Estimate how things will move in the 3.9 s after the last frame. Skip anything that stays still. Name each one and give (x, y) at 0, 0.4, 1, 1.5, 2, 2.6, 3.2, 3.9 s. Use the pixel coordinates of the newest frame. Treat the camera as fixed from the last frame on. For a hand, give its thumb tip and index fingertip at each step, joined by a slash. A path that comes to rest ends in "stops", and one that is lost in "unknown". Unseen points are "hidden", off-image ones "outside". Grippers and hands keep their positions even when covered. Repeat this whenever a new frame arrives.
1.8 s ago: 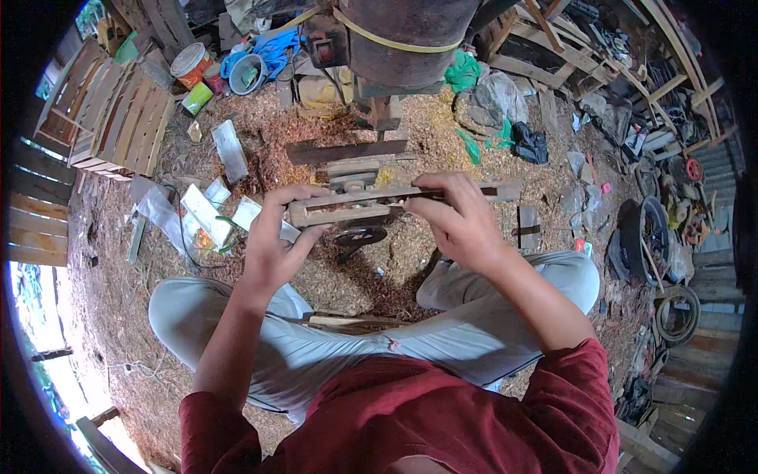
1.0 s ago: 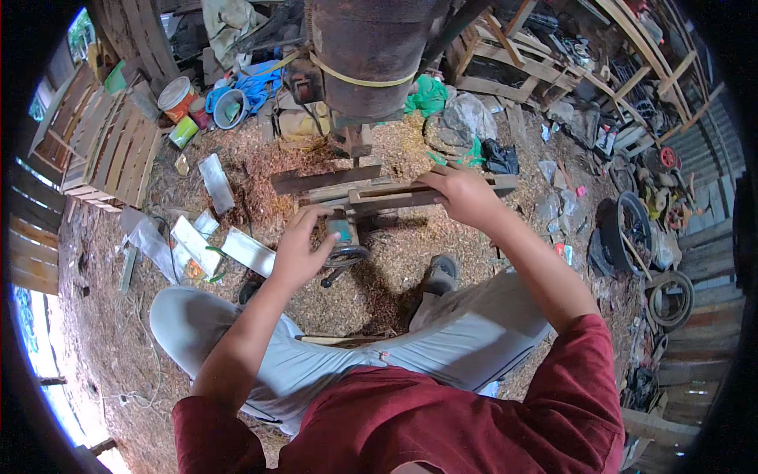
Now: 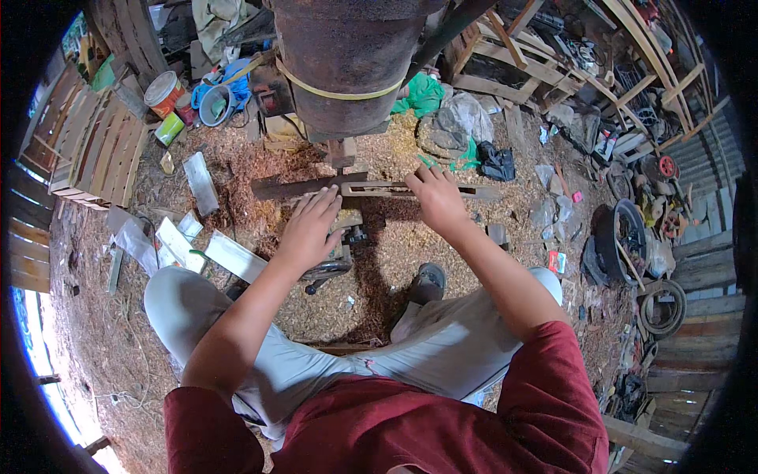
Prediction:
slotted wooden piece: (417, 190) (418, 190) (410, 186) (407, 182) (408, 188) (402, 183) stops
right hand: (426, 197)/(412, 182) (425, 198)/(412, 182) (418, 195)/(405, 178) (415, 190)/(401, 175) (415, 200)/(402, 177) (410, 195)/(397, 178) (406, 189)/(392, 173) (407, 192)/(391, 175)

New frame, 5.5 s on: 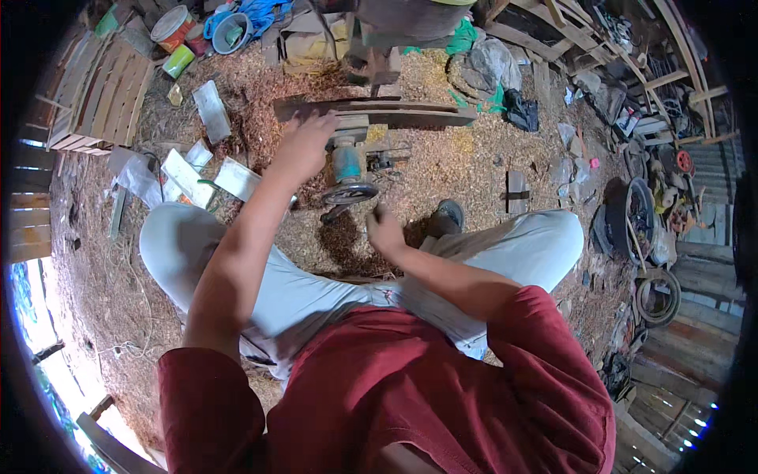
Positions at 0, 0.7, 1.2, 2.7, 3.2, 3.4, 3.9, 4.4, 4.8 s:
slotted wooden piece: (400, 110) (388, 108) (424, 109) stops
handle with black ball knob: (327, 218) (323, 220) (352, 213) (390, 217) stops
left hand: (310, 145)/(332, 119) (309, 143)/(331, 113) (317, 136)/(335, 117) (338, 141)/(352, 130) (345, 143)/(358, 123) (342, 142)/(358, 119) (342, 145)/(354, 122) (344, 146)/(350, 136) (340, 143)/(344, 142)
right hand: (367, 213)/(372, 211) (340, 201)/(330, 210) (344, 208)/(347, 209) (416, 138)/(425, 123) (417, 113)/(408, 99) (417, 111)/(408, 99) (416, 114)/(408, 100) (410, 112)/(406, 101) (399, 120)/(409, 115)

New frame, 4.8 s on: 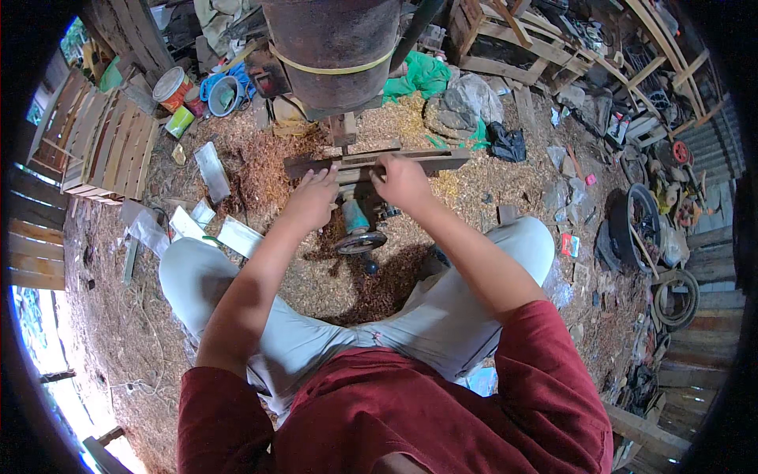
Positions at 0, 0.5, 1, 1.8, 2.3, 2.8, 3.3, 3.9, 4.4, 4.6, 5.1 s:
left hand: (322, 202)/(325, 201) (312, 202)/(326, 192) (314, 200)/(327, 193) (320, 200)/(328, 194) (320, 199)/(324, 197) (322, 200)/(324, 196) (320, 198)/(334, 184) (316, 198)/(321, 196) (313, 199)/(332, 179) (317, 198)/(341, 172) (318, 198)/(340, 172)
right hand: (373, 175)/(383, 169) (342, 258)/(371, 231) (350, 238)/(380, 228) (364, 229)/(385, 227) (355, 229)/(379, 229) (354, 232)/(385, 225) (346, 241)/(376, 232) (350, 247)/(372, 224) (354, 254)/(357, 229) (375, 238)/(387, 226) (374, 240)/(382, 229)

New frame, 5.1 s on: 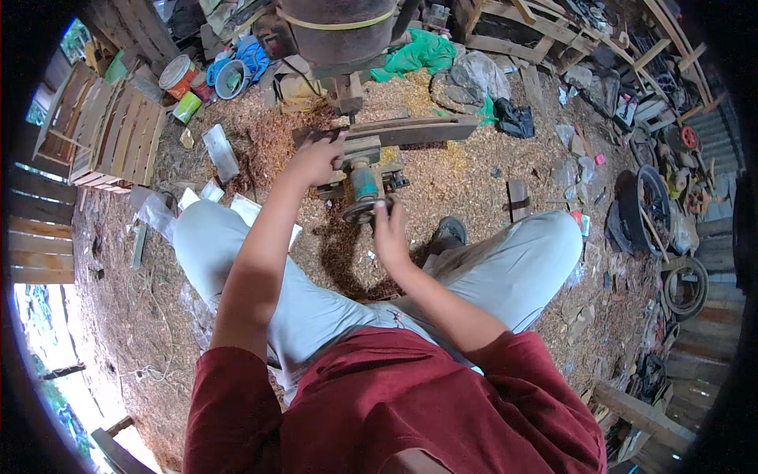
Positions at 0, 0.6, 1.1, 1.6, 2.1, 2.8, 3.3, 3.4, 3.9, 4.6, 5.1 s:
left hand: (322, 169)/(344, 144) (319, 169)/(337, 143) (318, 171)/(327, 169) (319, 173)/(327, 172) (319, 170)/(328, 167) (324, 174)/(330, 171) stops
right hand: (379, 208)/(387, 198) (347, 240)/(347, 216) (352, 229)/(354, 206) (371, 209)/(373, 198) (370, 205)/(378, 198) (345, 214)/(376, 199) (340, 218)/(385, 195) (340, 219)/(384, 195) (341, 212)/(385, 200) (343, 211)/(389, 201) (398, 198)/(389, 202)

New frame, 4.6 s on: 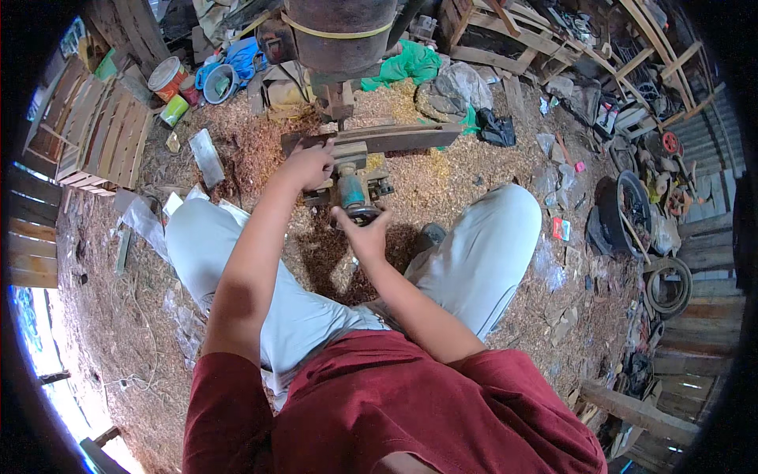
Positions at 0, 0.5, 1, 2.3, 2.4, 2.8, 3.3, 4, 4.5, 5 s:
left hand: (316, 179)/(320, 178) (313, 179)/(319, 179) (326, 177)/(323, 178) (263, 98)/(250, 106) (249, 95)/(239, 96) (252, 86)/(231, 77) (267, 77)/(222, 72) (277, 49)/(220, 51) (269, 53)/(219, 52) (239, 69)/(205, 67)
right hand: (334, 215)/(378, 206) (387, 204)/(378, 208) (404, 199)/(377, 200) (409, 197)/(390, 198) (408, 196)/(388, 196) (401, 195)/(387, 193) (390, 188)/(380, 191) (388, 190)/(378, 190) (394, 193)/(377, 195) (390, 193)/(377, 197)

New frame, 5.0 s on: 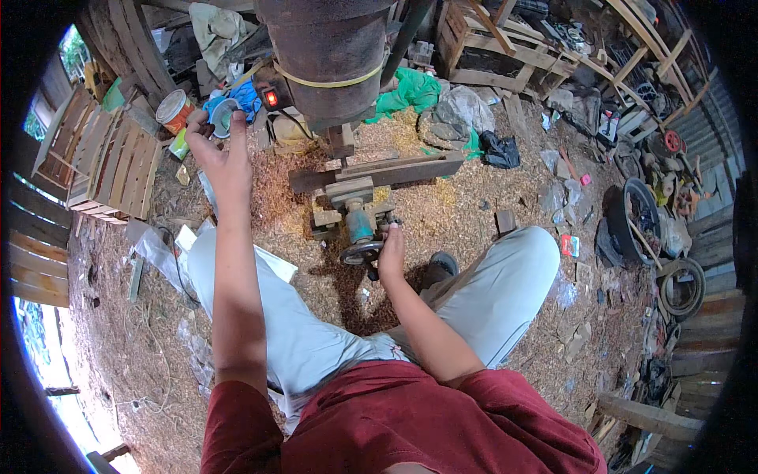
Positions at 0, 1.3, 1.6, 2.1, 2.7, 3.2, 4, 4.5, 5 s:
long green lever with black grip: (406, 33) (406, 33) (406, 33) (437, 3) (454, 146) (441, 147) (395, 27) stops
left hand: (236, 116)/(205, 114) (231, 121)/(217, 122) (238, 132)/(226, 129) (271, 156)/(263, 147) (277, 168)/(275, 170) (303, 186)/(303, 186) (265, 166)/(256, 161) (233, 148)/(226, 143) (226, 159)/(229, 155)
right hand: (394, 225)/(382, 229) (339, 248)/(380, 240) (349, 223)/(367, 224) outside (596, 171)/(478, 166) (559, 190)/(490, 209) (447, 53)/(435, 35) (397, 197)/(398, 197) (390, 212)/(390, 220)

